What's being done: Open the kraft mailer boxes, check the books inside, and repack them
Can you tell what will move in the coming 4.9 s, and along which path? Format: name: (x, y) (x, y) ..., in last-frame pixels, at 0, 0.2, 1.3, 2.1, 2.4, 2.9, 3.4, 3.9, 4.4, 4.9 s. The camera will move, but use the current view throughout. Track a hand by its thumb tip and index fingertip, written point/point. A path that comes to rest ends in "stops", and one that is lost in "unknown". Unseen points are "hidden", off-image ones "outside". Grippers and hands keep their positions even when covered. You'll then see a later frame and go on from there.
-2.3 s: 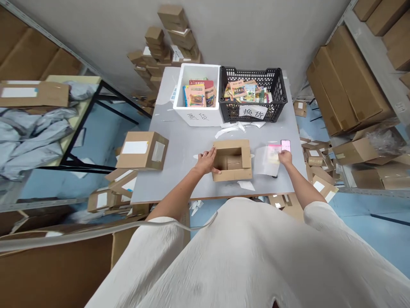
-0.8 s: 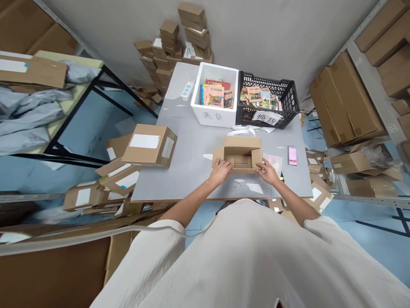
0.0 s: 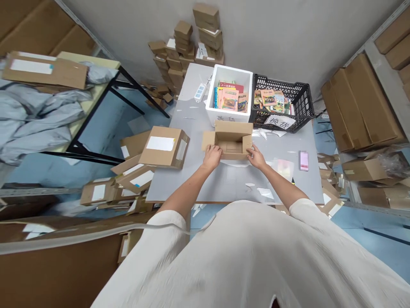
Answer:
translucent plastic wrapping: (283, 170) (283, 170) (280, 171) (279, 171) (279, 170) (269, 170) (274, 173) (274, 172) (274, 172) (278, 165)
small pink and yellow book: (284, 169) (284, 169) (284, 168) (282, 167) (281, 166) (268, 167) (267, 167) (267, 167) (266, 167) (262, 169)
left hand: (220, 155)/(224, 154) (223, 156)/(228, 149) (269, 181)/(270, 173) (271, 176)/(272, 175) (275, 183)/(280, 176) (266, 185)/(268, 178) (264, 182)/(267, 177) (268, 176)/(272, 171) (267, 176)/(272, 173) (262, 177)/(267, 172)
right hand: (248, 156)/(246, 149) (247, 156)/(246, 147) (273, 178)/(276, 169) (286, 172)/(283, 172) (286, 174)/(283, 173) (274, 174)/(272, 174) (284, 173)/(279, 171) (277, 180)/(274, 172) (279, 176)/(275, 175) (289, 166)/(283, 165)

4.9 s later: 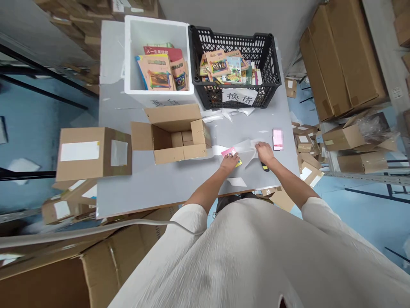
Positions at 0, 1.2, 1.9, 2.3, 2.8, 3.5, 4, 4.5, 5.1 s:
translucent plastic wrapping: (249, 151) (178, 137) (182, 135) stops
left hand: (234, 166)/(240, 159) (180, 142)/(178, 139) (174, 141)/(180, 131) (184, 143)/(187, 139) (213, 150)/(221, 144) (230, 176)/(233, 167) (231, 160)/(234, 155) (231, 157)/(233, 160) (227, 150)/(225, 154)
right hand: (260, 151)/(255, 149) (188, 141)/(185, 132) (197, 139)/(193, 136) (200, 142)/(195, 139) (232, 148)/(228, 145) (241, 164)/(238, 159) (244, 156)/(238, 154) (242, 155)/(243, 155) (230, 158)/(228, 155)

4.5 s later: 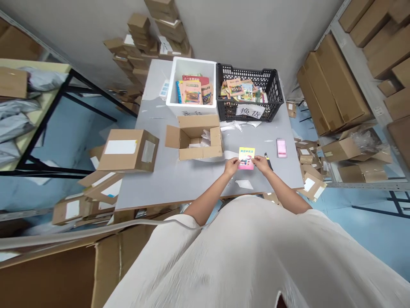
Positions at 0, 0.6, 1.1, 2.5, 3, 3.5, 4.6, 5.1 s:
small pink and yellow book: (246, 158) (238, 156) (241, 154) (225, 135) (214, 104) (205, 94) stops
left hand: (241, 160)/(242, 162) (238, 152)/(236, 156) (235, 153)/(233, 155) (220, 146)/(220, 143) (199, 145)/(201, 141) (192, 144)/(195, 141) (177, 145)/(177, 135) (184, 164)/(189, 145)
right hand: (251, 158)/(251, 159) (241, 159)/(239, 156) (246, 156)/(246, 155) (231, 143)/(232, 142) (222, 112)/(222, 111) (216, 107)/(216, 104) (222, 121)/(221, 119) (219, 131)/(223, 124)

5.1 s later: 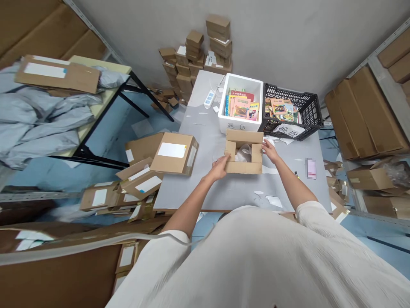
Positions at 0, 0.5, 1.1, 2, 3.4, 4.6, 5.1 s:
open kraft mailer box: (243, 152) (245, 151) (244, 148) (237, 155) (128, 206) (142, 206) (142, 206)
sealed kraft box with white labels: (175, 154) (175, 154) (175, 154) (175, 154) (175, 154) (178, 157) (200, 160)
left hand: (226, 172)/(231, 154) (230, 169)/(230, 152) (230, 162)/(231, 154) (233, 191)/(228, 173) (117, 231)/(96, 218) (175, 176)/(174, 171) (192, 179)/(195, 176)
right hand: (260, 145)/(262, 138) (263, 143)/(263, 139) (259, 162)/(258, 156) (259, 175)/(257, 169) (139, 197)/(136, 191) (187, 178)/(192, 166) (211, 182)/(214, 170)

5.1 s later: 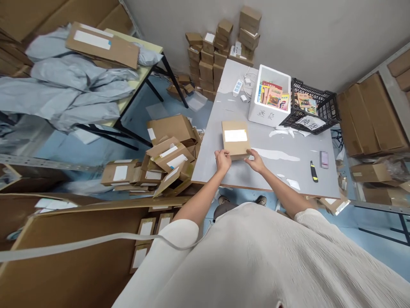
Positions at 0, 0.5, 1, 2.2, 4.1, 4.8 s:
sealed kraft box with white labels: (236, 139) (271, 146) (283, 150) (287, 157) (292, 159) (290, 158)
left hand: (227, 155)/(229, 153) (263, 160)/(266, 159) (277, 165)/(279, 163) (273, 153)/(270, 148) (281, 156)/(275, 143) (276, 160)/(272, 154)
right hand: (244, 159)/(245, 150) (278, 165)/(278, 156) (290, 165)/(288, 159) unknown

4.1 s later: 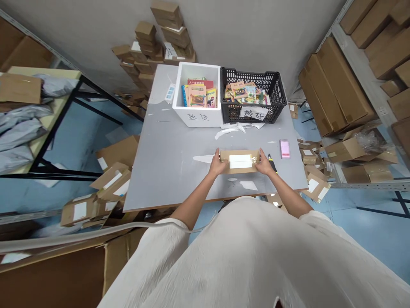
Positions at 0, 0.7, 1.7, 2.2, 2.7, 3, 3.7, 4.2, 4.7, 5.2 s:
sealed kraft box with white labels: (240, 162) (239, 161) (241, 155) (241, 157) (226, 155) (220, 154) (245, 152) (235, 148) (218, 149) (223, 154)
left hand: (227, 161)/(218, 147) (224, 166)/(220, 160) (226, 154)/(221, 150) (234, 163)/(236, 153) (239, 159)/(237, 150) (218, 158)/(220, 152) (236, 156)/(238, 150) (244, 158)/(246, 153) (206, 155)/(206, 145) (208, 163)/(205, 154)
right hand: (254, 164)/(259, 148) (255, 163)/(257, 159) (258, 154)/(260, 152) (257, 157)/(258, 154) (244, 151)/(241, 150) (233, 158)/(236, 151) (255, 157)/(255, 148) (251, 153)/(249, 150) (235, 158)/(233, 155) (237, 160)/(237, 156)

